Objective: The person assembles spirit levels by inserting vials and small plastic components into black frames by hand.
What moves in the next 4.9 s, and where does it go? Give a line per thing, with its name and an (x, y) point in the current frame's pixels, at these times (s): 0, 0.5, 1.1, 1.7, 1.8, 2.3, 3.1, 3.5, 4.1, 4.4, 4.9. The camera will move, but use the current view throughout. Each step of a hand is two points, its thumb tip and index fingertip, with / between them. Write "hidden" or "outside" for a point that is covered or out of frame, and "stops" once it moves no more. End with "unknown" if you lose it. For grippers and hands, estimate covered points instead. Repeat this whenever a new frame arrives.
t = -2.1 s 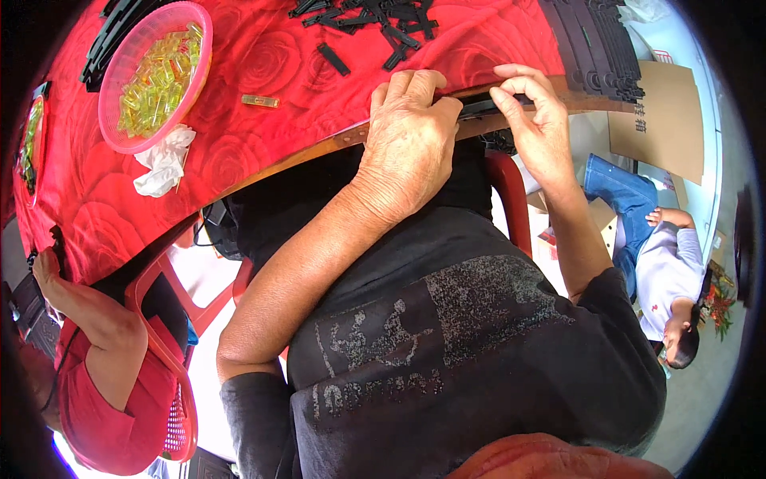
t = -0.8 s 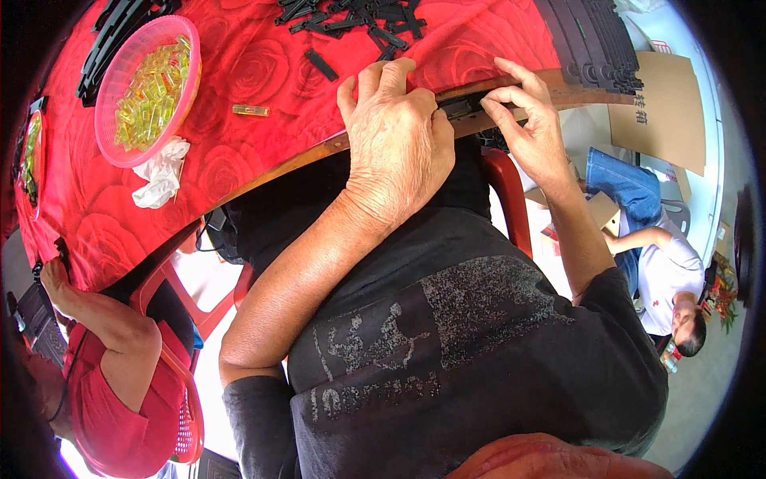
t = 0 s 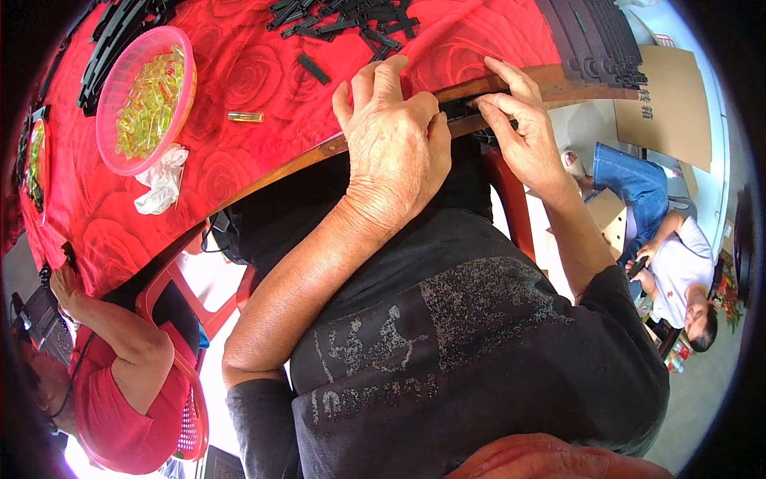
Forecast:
black plastic spirit level frame: (452, 109) (453, 112) (455, 114) (457, 115) (458, 116) (460, 117) (458, 121) (457, 125) (443, 146) (435, 163) (423, 168)
left hand: (436, 121)/(426, 115) (439, 118)/(430, 109) (445, 122)/(436, 110) (446, 120)/(435, 113) (447, 121)/(438, 113) (449, 127)/(441, 117) (438, 132)/(434, 120) (437, 137)/(432, 128) (418, 160)/(413, 150) (408, 172)/(404, 165) (382, 174)/(378, 167)
right hand: (482, 107)/(478, 100) (481, 109)/(476, 102) (481, 109)/(478, 99) (481, 110)/(478, 101) (482, 111)/(479, 102) (481, 112)/(479, 104) (479, 121)/(485, 105) (478, 113)/(479, 103) (473, 141)/(449, 120) (464, 160)/(440, 142) (463, 188)/(430, 147)

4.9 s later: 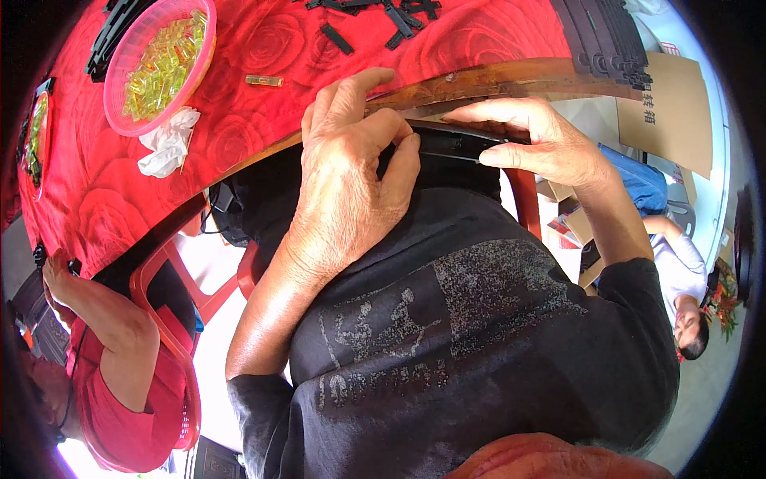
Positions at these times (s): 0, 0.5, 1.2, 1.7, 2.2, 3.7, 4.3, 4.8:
black plastic spirit level frame: (443, 141) (438, 129) (438, 128) (438, 127) (439, 126) (438, 100) stops
left hand: (403, 143)/(399, 136) (402, 126)/(396, 121) (404, 126)/(399, 121) (410, 130)/(403, 123) (410, 126)/(403, 122) (416, 107)/(408, 103) (409, 108)/(402, 104) (419, 107)/(412, 102)
right hand: (482, 163)/(449, 123) (478, 148)/(447, 109) (477, 138)/(446, 109) (476, 138)/(444, 105) (473, 136)/(444, 102) (469, 108)/(443, 82) (455, 108)/(436, 82) (454, 106)/(442, 84)

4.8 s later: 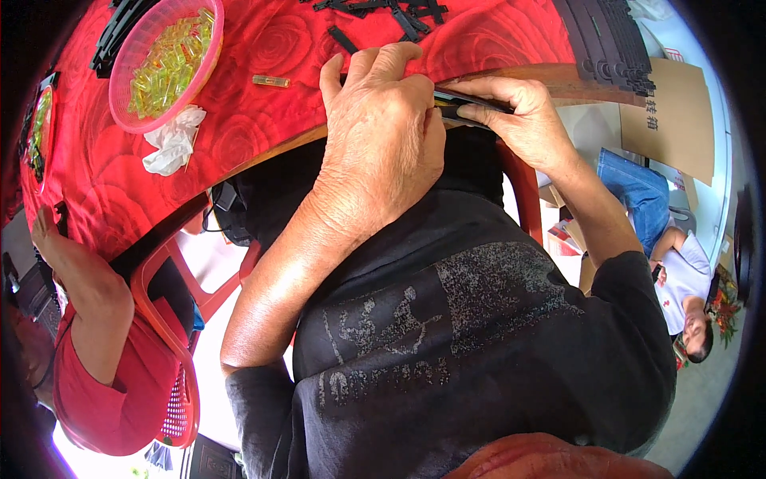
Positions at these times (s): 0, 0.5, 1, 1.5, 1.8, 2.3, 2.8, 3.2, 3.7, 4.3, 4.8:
black plastic spirit level frame: (440, 103) (440, 93) (442, 92) (444, 95) (431, 51) (395, 22) (419, 18) (433, 29) (467, 74) (465, 89) (464, 91)
left hand: (424, 112)/(418, 106) (412, 87)/(407, 76) (429, 100)/(419, 65) (435, 85)/(429, 45) (399, 55)/(331, 26) (418, 43)/(408, 30) (425, 35)/(422, 43) (433, 42)/(431, 53) (451, 88)/(446, 97) (445, 120)/(447, 128) (444, 113)/(451, 129)
right hand: (459, 111)/(448, 89) (466, 106)/(458, 82) (469, 106)/(463, 81) (473, 108)/(467, 82) (465, 87)/(460, 66) (416, 54)/(413, 36) (423, 56)/(431, 39) (440, 78)/(433, 38) (530, 28)/(472, 14) (519, 22)/(468, 5) (524, 26)/(471, 5)

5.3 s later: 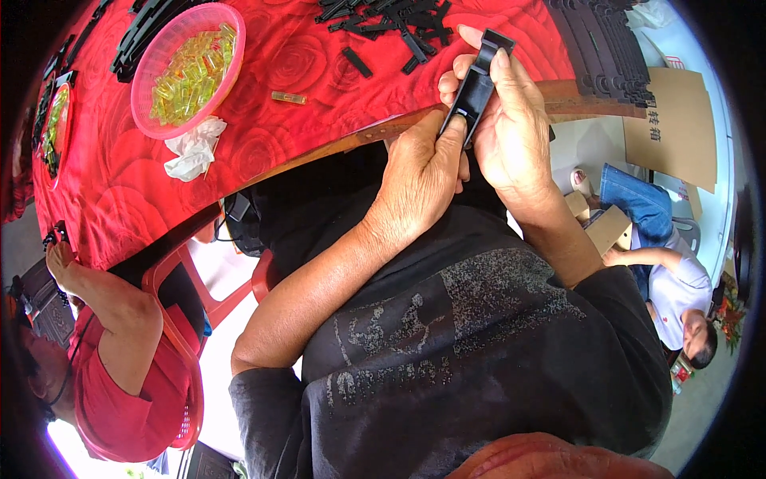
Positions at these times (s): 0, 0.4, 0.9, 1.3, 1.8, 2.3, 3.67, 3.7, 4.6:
black plastic spirit level frame: (466, 111) (463, 115) (470, 123) (481, 126) stops
left hand: (459, 120)/(468, 142) (461, 118)/(467, 157) (464, 124)/(471, 165) (469, 130)/(479, 162) (473, 137)/(478, 152) (473, 127)/(476, 156) (466, 146)/(477, 155) (465, 146)/(476, 155) (470, 134)/(475, 154)
right hand: (511, 54)/(463, 35) (508, 58)/(457, 39) (517, 70)/(460, 46) (533, 79)/(476, 48) (545, 73)/(496, 41) (535, 78)/(484, 41) (542, 86)/(489, 49) (541, 85)/(487, 49) (536, 87)/(479, 52)

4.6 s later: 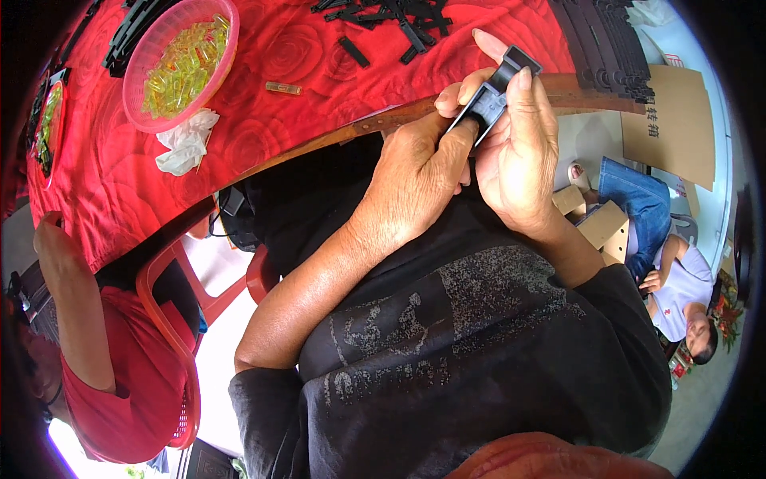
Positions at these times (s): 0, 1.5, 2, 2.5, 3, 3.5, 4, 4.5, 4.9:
black plastic spirit level frame: (476, 120) (479, 125) (484, 123) (483, 125) (482, 126) (477, 113) (450, 147) (446, 136) (445, 132)
left hand: (467, 124)/(472, 145) (454, 152)/(451, 156) (447, 163)/(456, 146) (449, 160)/(459, 153) (454, 159)/(458, 166) (439, 143)/(444, 133) (422, 155)/(430, 136) (423, 135)/(429, 117) (428, 133)/(423, 117)
right hand: (534, 75)/(477, 40) (553, 73)/(493, 33) (558, 67)/(497, 30) (557, 67)/(503, 34) (556, 68)/(496, 34) (575, 65)/(548, 28) (483, 138)/(467, 103) (457, 134)/(451, 135) (454, 132)/(451, 129)

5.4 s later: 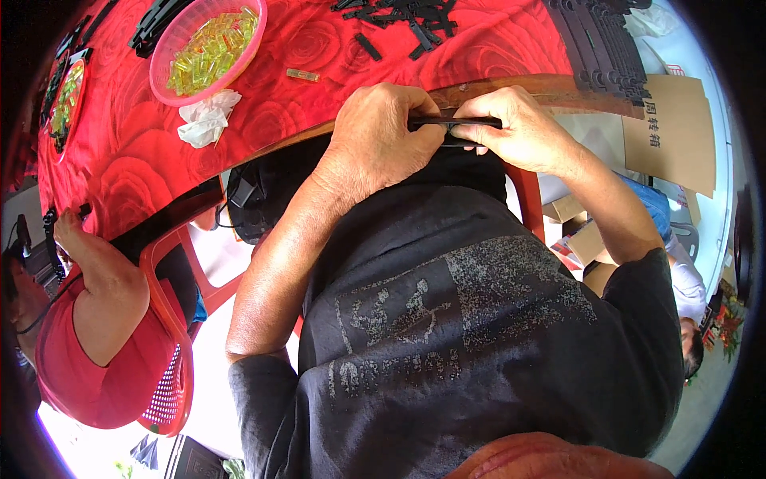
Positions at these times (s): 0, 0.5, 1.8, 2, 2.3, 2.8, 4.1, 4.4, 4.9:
black plastic spirit level frame: (448, 129) (439, 137) (433, 138) (433, 137) (433, 140) (435, 153) (419, 150) (435, 142) (582, 37)
left hand: (432, 128)/(426, 115) (424, 136)/(421, 125) (417, 141)/(414, 130) (418, 139)/(414, 129) (418, 142)/(410, 131) (420, 153)/(414, 146) (408, 154)/(419, 141) (398, 143)/(407, 133) (404, 80)/(392, 64)
right hand: (455, 131)/(453, 129) (450, 137)/(452, 135) (447, 138)/(448, 136) (447, 137)/(447, 135) (444, 139)/(444, 138) (444, 153)/(441, 148) (429, 159)/(428, 157) (457, 171)/(447, 132) (579, 79)/(592, 70)

